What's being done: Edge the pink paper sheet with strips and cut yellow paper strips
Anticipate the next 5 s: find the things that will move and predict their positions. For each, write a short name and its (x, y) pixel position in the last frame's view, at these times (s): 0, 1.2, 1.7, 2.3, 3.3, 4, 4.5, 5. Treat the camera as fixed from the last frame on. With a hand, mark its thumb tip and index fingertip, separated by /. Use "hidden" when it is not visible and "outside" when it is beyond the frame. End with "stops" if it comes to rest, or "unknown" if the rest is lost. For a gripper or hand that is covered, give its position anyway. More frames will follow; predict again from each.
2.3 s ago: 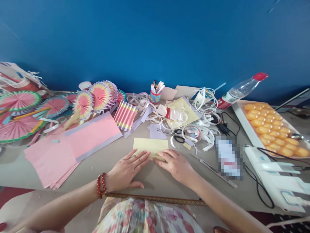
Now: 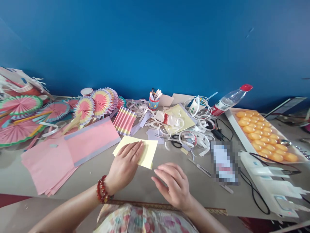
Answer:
folded yellow paper sheet: (138, 151) (147, 155) stops
left hand: (135, 160)/(146, 147) (137, 157)/(135, 161) (136, 153)/(133, 155) (134, 156)/(132, 159) stops
right hand: (157, 177)/(153, 170) (152, 161)/(154, 164) (153, 157)/(155, 161) stops

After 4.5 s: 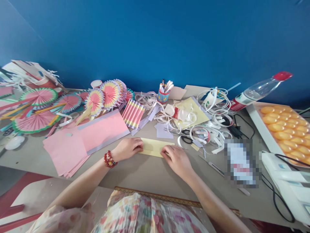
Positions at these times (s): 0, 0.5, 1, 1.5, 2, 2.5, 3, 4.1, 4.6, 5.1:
right hand: (163, 152)/(164, 154) (163, 152)/(164, 155) (163, 152)/(163, 154) (165, 153)/(166, 156) (164, 154)/(166, 156) (164, 154)/(166, 156) (163, 154)/(165, 156) (174, 156)/(175, 157) (170, 162)/(161, 158) (189, 168)/(177, 164)

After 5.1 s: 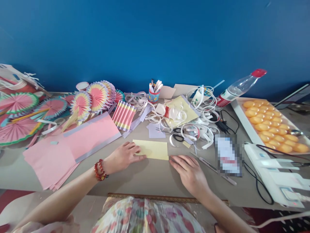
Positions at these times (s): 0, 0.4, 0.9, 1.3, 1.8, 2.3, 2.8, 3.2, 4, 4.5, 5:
left hand: (134, 155)/(146, 156) (140, 160)/(147, 157) (132, 179)/(134, 155) (124, 162)/(127, 156) (143, 159)/(147, 159) (143, 153)/(147, 151) (140, 158)/(140, 158) (140, 151)/(139, 154) (139, 147)/(137, 150) stops
right hand: (181, 166)/(170, 163) (157, 166)/(152, 156) (158, 164)/(153, 156) (159, 159)/(154, 156) (150, 169)/(145, 166) (160, 157)/(153, 151) (161, 158)/(157, 156) (157, 154)/(155, 156) (156, 149)/(157, 151) stops

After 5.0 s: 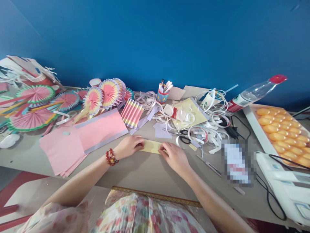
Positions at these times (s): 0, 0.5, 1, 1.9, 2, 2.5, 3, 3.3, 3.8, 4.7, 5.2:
left hand: (144, 145)/(142, 148) (144, 146)/(142, 149) (144, 145)/(141, 149) (144, 145)/(141, 149) (144, 145)/(142, 149) (144, 145)/(141, 149) (143, 144)/(141, 149) (143, 145)/(142, 149) (145, 152)/(159, 152) (159, 180)/(163, 150) (157, 184)/(163, 152)
right hand: (161, 150)/(162, 151) (161, 150)/(162, 151) (168, 151)/(169, 154) (169, 151)/(168, 154) (169, 152)/(169, 155) (169, 152)/(168, 156) (174, 154)/(169, 156) (175, 158)/(166, 155) (172, 161)/(165, 156) (174, 162)/(166, 156) (172, 165)/(168, 155)

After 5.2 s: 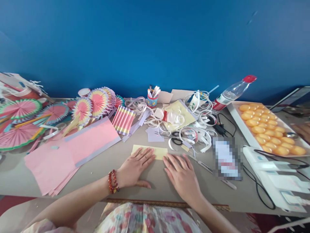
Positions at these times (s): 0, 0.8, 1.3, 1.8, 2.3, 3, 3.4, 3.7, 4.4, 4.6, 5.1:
folded yellow paper sheet: (151, 152) (149, 152) (145, 151) (149, 152) (149, 153) (143, 153) (143, 153) (144, 153) (143, 153) (143, 153) (146, 153)
left hand: (152, 190)/(157, 156) (142, 165)/(146, 162) (146, 157)/(146, 168) (138, 154)/(143, 151) (139, 157)/(139, 160) (135, 151)/(134, 153) stops
right hand: (166, 168)/(162, 158) (162, 159)/(160, 159) (155, 169)/(153, 166) (154, 159)/(149, 157) (158, 157)/(155, 158) (154, 151)/(155, 153) (154, 151)/(155, 152) (154, 152)/(155, 152) (153, 151)/(155, 152) (154, 151)/(155, 152) (159, 151)/(159, 153)

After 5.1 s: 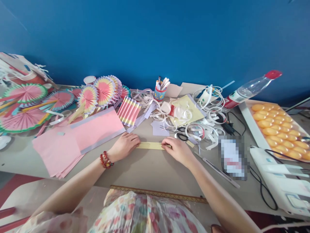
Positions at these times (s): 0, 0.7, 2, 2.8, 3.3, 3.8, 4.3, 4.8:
left hand: (139, 144)/(138, 145) (139, 143)/(138, 145) (139, 143)/(139, 144) (139, 142)/(138, 144) (137, 143)/(143, 143) (138, 150)/(151, 150) (134, 166)/(140, 148) (131, 162)/(136, 146)
right hand: (164, 145)/(163, 147) (167, 145)/(166, 147) (168, 147)/(164, 148) (169, 147)/(162, 147) (170, 148)/(159, 146) (161, 153)/(153, 150) (176, 159)/(164, 150) (179, 160)/(167, 151)

